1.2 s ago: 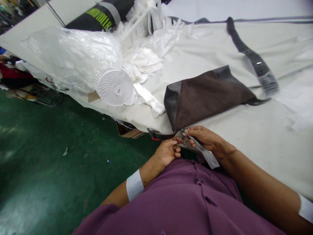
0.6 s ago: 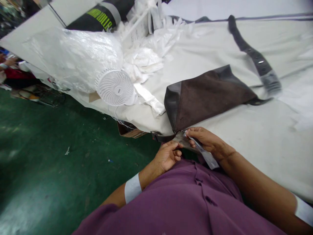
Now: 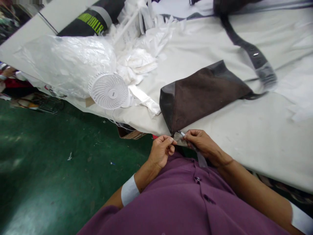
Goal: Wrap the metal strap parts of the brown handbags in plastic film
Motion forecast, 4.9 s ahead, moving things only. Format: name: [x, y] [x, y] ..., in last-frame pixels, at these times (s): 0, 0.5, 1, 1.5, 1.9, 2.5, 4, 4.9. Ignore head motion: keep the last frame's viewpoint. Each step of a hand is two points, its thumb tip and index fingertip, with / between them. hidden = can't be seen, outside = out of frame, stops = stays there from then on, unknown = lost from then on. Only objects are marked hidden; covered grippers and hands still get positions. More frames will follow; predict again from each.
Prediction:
brown suede handbag with dark leather trim: [201, 95] [205, 93] [209, 90] [203, 93] [200, 91] [199, 90] [209, 94] [207, 96]
clear plastic film strip: [190, 144] [186, 137] [192, 135] [185, 135] [205, 142] [202, 144] [187, 136] [191, 144]
left hand: [174, 138]/[171, 141] [192, 126]/[189, 128] [197, 132]/[201, 122] [182, 142]/[181, 137] [189, 131]/[188, 129] [187, 130]/[182, 132] [186, 130]/[189, 131] [184, 154]/[186, 150]
right hand: [183, 137]/[187, 140] [189, 133]/[189, 135] [192, 136]/[192, 138] [191, 133]/[192, 136] [193, 127]/[196, 131] [193, 132]/[195, 132] [190, 136]/[189, 139] [188, 145]/[188, 142]

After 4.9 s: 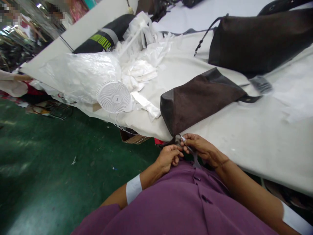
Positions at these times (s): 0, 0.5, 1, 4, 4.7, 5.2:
brown suede handbag with dark leather trim: [198, 100] [195, 101] [193, 102] [217, 94] [198, 97] [196, 99]
clear plastic film strip: [186, 145] [181, 142] [177, 139] hidden [203, 123] [200, 124]

